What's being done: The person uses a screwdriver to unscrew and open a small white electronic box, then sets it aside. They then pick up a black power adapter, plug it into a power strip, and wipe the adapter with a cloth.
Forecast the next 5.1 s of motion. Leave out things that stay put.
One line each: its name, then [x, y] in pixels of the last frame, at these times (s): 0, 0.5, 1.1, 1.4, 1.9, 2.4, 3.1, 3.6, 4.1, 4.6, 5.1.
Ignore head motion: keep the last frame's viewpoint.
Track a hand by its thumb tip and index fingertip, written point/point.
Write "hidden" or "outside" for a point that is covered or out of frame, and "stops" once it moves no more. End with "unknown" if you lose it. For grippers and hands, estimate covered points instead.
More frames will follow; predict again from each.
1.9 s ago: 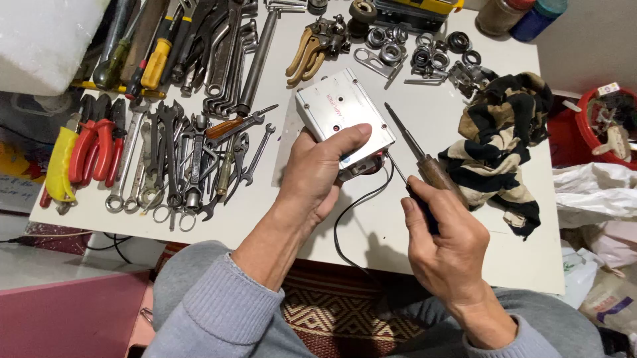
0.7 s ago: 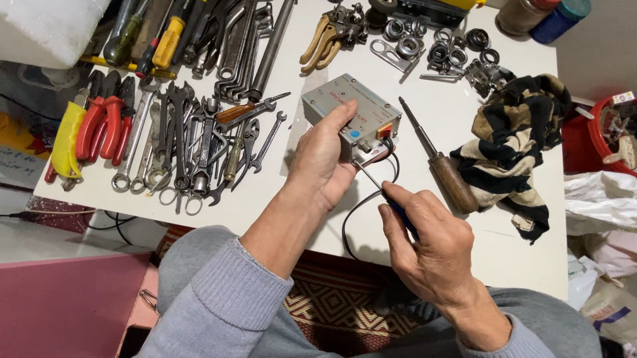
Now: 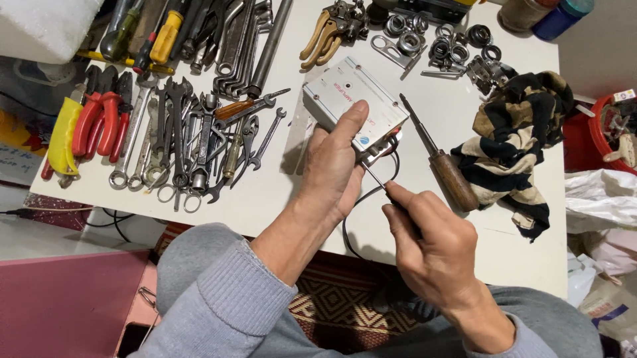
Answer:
silver signal amplifier box: [355, 105] [353, 104] [353, 109] [354, 108] [350, 107] [352, 102] [332, 101] [395, 129] [397, 170] [349, 138] [345, 128]
blue-handled screwdriver: [393, 199] [392, 199] [397, 198] [398, 198] [395, 195] [393, 196] [439, 190] [437, 174] [462, 143] [441, 167] [395, 209]
left hand: [364, 105]/[357, 99] [360, 104]/[354, 96] [360, 102]/[363, 98] [360, 103]/[357, 100] [358, 105]/[351, 98] [363, 109]/[350, 109] [335, 100]/[328, 88] [408, 136]/[392, 126] [378, 142]/[390, 159] [338, 109]/[345, 114] [338, 104]/[345, 109]
right hand: [389, 208]/[389, 186] [385, 206]/[384, 184] [391, 202]/[390, 183] [391, 202]/[393, 181] [389, 202]/[390, 181] [390, 206]/[388, 187] [412, 191]/[421, 174] [405, 164]/[417, 159] [443, 148]/[433, 125] [449, 163]/[437, 139] [388, 220]/[388, 197]

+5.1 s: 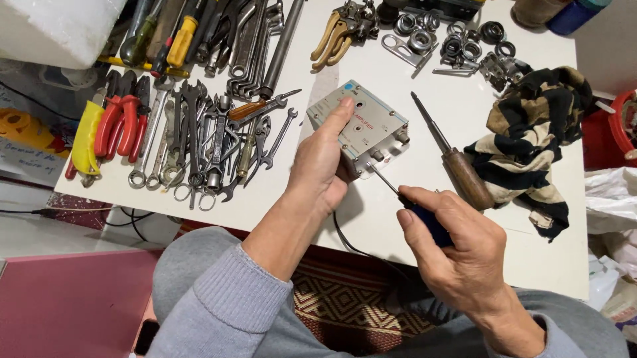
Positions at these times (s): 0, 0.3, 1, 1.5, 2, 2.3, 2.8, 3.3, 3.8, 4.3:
silver signal amplifier box: [358, 125] [361, 123] [349, 115] [342, 118] [359, 123] [356, 122] [353, 113] [357, 111] [343, 113] [350, 113]
blue-handled screwdriver: [410, 204] [408, 206] [395, 207] [434, 189] [442, 182] [440, 181] [437, 180] [440, 181] [426, 192] [397, 202]
left hand: [352, 101]/[359, 106] [360, 101]/[362, 106] [357, 107]/[341, 97] [350, 101]/[341, 99] [374, 114]/[369, 101] [373, 114]/[363, 102] [377, 116]/[365, 101] [381, 117]/[359, 94] [352, 100]/[348, 95] [360, 100]/[355, 98]
right hand: [403, 215]/[403, 192] [401, 213]/[400, 191] [391, 218]/[388, 199] [424, 200]/[427, 174] [433, 186]/[436, 165] [432, 186]/[436, 165] [430, 186]/[436, 166] [439, 189]/[435, 172] [418, 199]/[420, 174] [391, 210]/[390, 188]

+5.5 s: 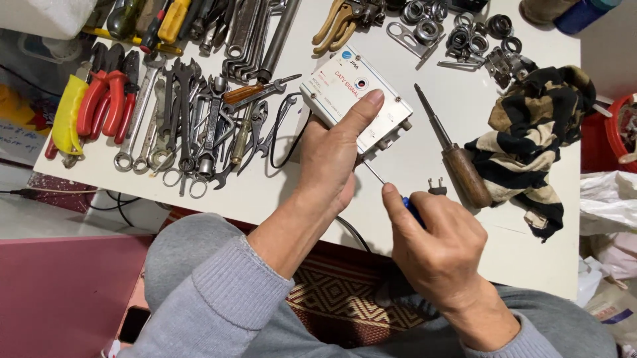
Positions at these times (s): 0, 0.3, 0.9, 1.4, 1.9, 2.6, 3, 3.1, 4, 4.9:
silver signal amplifier box: [355, 101] [355, 103] [357, 110] [364, 111] [364, 111] [361, 108] [354, 111] [363, 115] [381, 128] [379, 131]
blue-handled screwdriver: [406, 202] [389, 196] [446, 182] [447, 183] [444, 182] [441, 177] [451, 166] [455, 164] [439, 165] [445, 191]
left hand: [377, 96]/[364, 84] [375, 101]/[366, 98] [367, 92]/[361, 91] [377, 99]/[373, 94] [386, 103]/[361, 112] [382, 104]/[370, 88] [363, 93]/[360, 92] [368, 97]/[367, 94] [397, 128]/[391, 115] [376, 107]/[386, 120]
right hand: [404, 198]/[386, 188] [388, 204]/[385, 190] [438, 185]/[440, 165] [439, 182]/[441, 168] [436, 184]/[436, 169] [437, 181]/[431, 168] [449, 175]/[451, 149] [451, 171]/[470, 136] [428, 160]/[438, 161] [444, 164]/[438, 163]

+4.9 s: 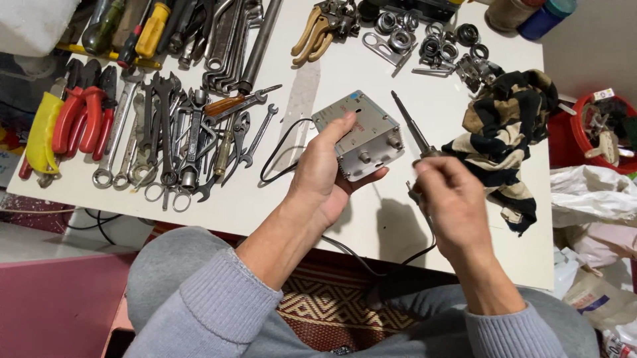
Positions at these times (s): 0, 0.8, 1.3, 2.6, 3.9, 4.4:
silver signal amplifier box: [357, 134] [371, 141] [367, 138] [425, 162] [425, 162] [438, 190]
blue-handled screwdriver: [423, 189] [388, 199] [386, 207] [429, 223] stops
left hand: [352, 111]/[363, 124] [365, 119]/[371, 131] [367, 120]/[373, 132] [420, 200]/[415, 144] [429, 199]/[418, 151] [441, 186]/[438, 177]
right hand: [421, 164]/[415, 163] [377, 202]/[384, 192] [386, 202]/[395, 191] [409, 195]/[427, 170] [408, 202]/[421, 164] [469, 179]/[469, 133]

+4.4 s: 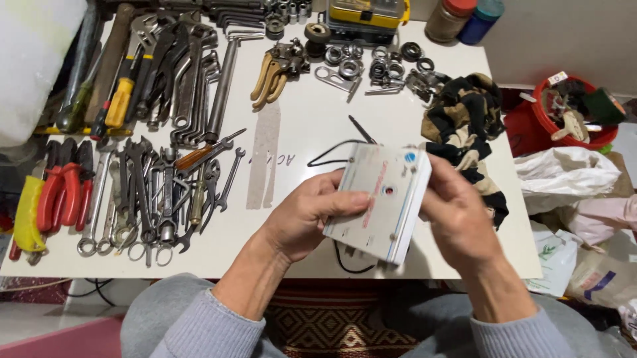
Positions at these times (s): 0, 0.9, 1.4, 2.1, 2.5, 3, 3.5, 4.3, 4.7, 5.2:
silver signal amplifier box: [379, 202] [361, 181] [329, 146] [286, 120] [291, 125] [301, 135] [312, 141] [348, 180] [339, 167] [349, 173]
black power cord: [333, 159] [409, 240] [421, 198] [387, 208] [401, 218] [421, 230] [442, 195] [511, 126] [364, 262] [402, 242]
left hand: [374, 200]/[376, 191] [334, 165]/[355, 166] [301, 135]/[348, 128] [245, 115]/[276, 100] [256, 116]/[278, 98] [266, 122]/[289, 104] [282, 121]/[303, 107] [349, 167]/[353, 145] [321, 137]/[308, 132] [353, 187]/[342, 141]
right hand: [405, 187]/[400, 145] [403, 184]/[400, 167] [418, 223]/[373, 196] [385, 236]/[369, 204] [397, 231]/[375, 202] [379, 253]/[357, 233] [421, 214]/[408, 201] [534, 188]/[523, 161] [377, 272]/[353, 252] [425, 263]/[418, 246]

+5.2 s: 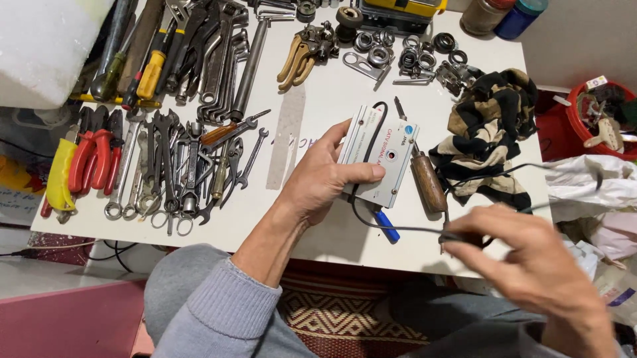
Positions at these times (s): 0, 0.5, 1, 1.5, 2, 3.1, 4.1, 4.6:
silver signal amplifier box: [378, 158] [400, 175] [402, 189] [388, 174] [406, 175] [387, 172] [341, 130] [351, 145]
black power cord: [428, 231] [493, 172] [455, 182] [452, 169] [457, 131] [389, 173] [383, 161] [440, 190]
left hand: [382, 172]/[373, 126] [407, 193]/[395, 136] [411, 208]/[402, 150] [397, 189]/[385, 136] [410, 190]/[401, 142] [398, 165]/[382, 153] [349, 120]/[348, 114] [360, 144]/[352, 115]
right hand: [448, 255]/[442, 239] [445, 184]/[442, 190] [422, 181]/[456, 175] [489, 183]/[502, 177] [486, 182]/[500, 161] [418, 206]/[411, 178] [412, 257]/[400, 252] [604, 240]/[587, 230]

